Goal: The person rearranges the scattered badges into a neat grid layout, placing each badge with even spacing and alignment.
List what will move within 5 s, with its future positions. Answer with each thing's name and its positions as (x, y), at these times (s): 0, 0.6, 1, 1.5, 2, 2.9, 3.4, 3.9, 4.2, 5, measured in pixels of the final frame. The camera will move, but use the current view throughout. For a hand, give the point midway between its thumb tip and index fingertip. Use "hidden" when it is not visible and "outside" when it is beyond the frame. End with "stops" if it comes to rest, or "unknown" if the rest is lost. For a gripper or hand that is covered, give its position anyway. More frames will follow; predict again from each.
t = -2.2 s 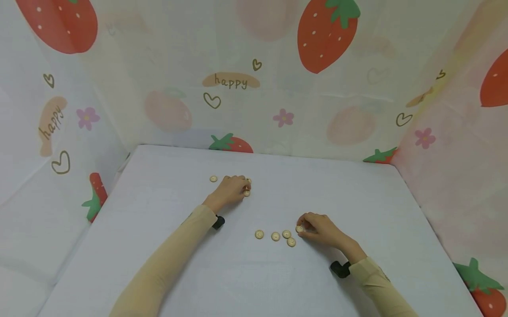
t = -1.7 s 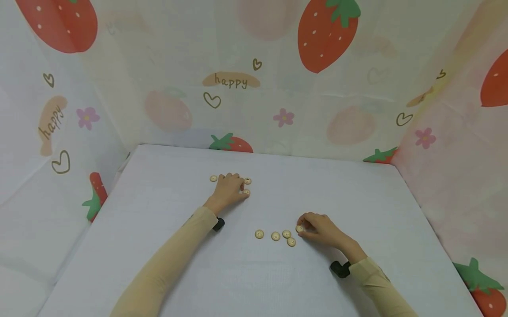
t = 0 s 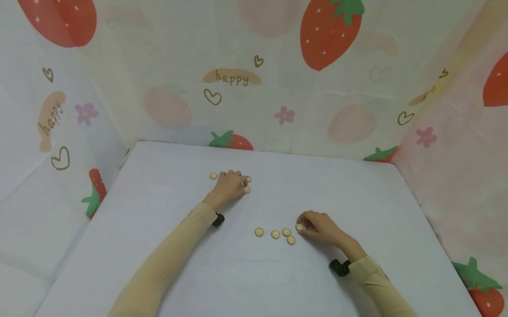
round gold badge: (259, 232) (259, 232) (259, 232) (259, 232) (259, 232) (260, 232) (260, 233) (259, 232) (257, 231) (246, 219)
left hand: (244, 186) (242, 187) (242, 191) (248, 202) (251, 215) (257, 229) (257, 229) (256, 229) (255, 228) (245, 216)

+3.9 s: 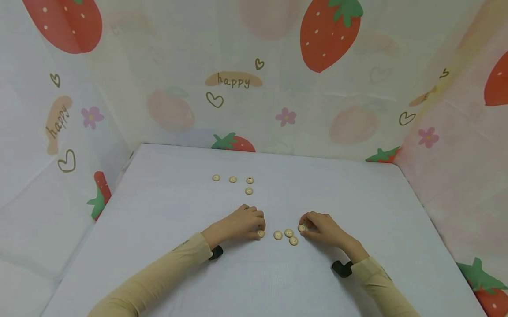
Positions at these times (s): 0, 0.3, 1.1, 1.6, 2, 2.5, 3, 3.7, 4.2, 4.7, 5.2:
round gold badge: (261, 233) (260, 233) (248, 220) (241, 213) (237, 205) (233, 198) (232, 194) (231, 192) stops
left hand: (259, 230) (257, 229) (247, 217) (241, 209) (236, 202) (233, 195) (233, 192) (232, 189) stops

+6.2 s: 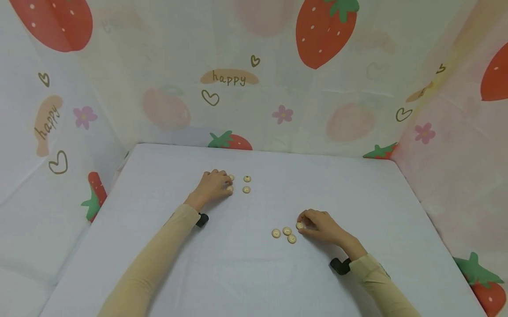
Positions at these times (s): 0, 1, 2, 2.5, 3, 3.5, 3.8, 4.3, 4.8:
left hand: (231, 185) (231, 186) (246, 199) (258, 211) (265, 222) (266, 226) (267, 228) (269, 229) (272, 229)

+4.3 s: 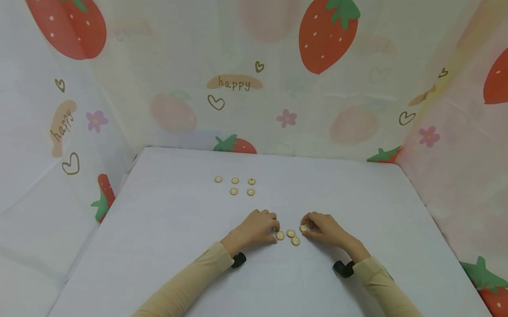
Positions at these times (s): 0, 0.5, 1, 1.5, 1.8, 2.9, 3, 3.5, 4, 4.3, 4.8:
round gold badge: (280, 235) (280, 236) (281, 236) (277, 233) (271, 230) (243, 217) (241, 215) (230, 210) (222, 204) (218, 199) (215, 195)
left hand: (273, 232) (275, 232) (276, 231) (272, 228) (266, 224) (242, 212) (239, 211) (231, 207) (222, 201) (219, 196) (216, 193)

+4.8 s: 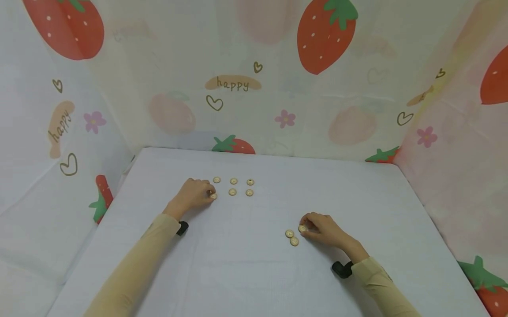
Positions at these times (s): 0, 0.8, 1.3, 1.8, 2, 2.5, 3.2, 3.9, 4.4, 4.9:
left hand: (214, 193) (215, 188) (215, 187) (215, 188) (215, 187) (220, 188) (238, 198) (261, 213) (275, 221) (283, 227)

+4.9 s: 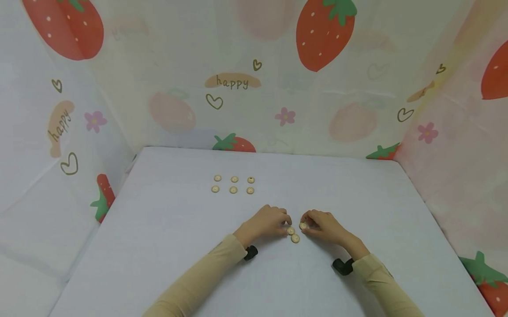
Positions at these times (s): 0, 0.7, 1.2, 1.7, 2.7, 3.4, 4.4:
round gold badge: (291, 231) (291, 230) (290, 230) (281, 226) (254, 217) (233, 211) (213, 202)
left hand: (284, 224) (286, 225) (284, 225) (276, 222) (252, 213) (233, 207) (213, 199)

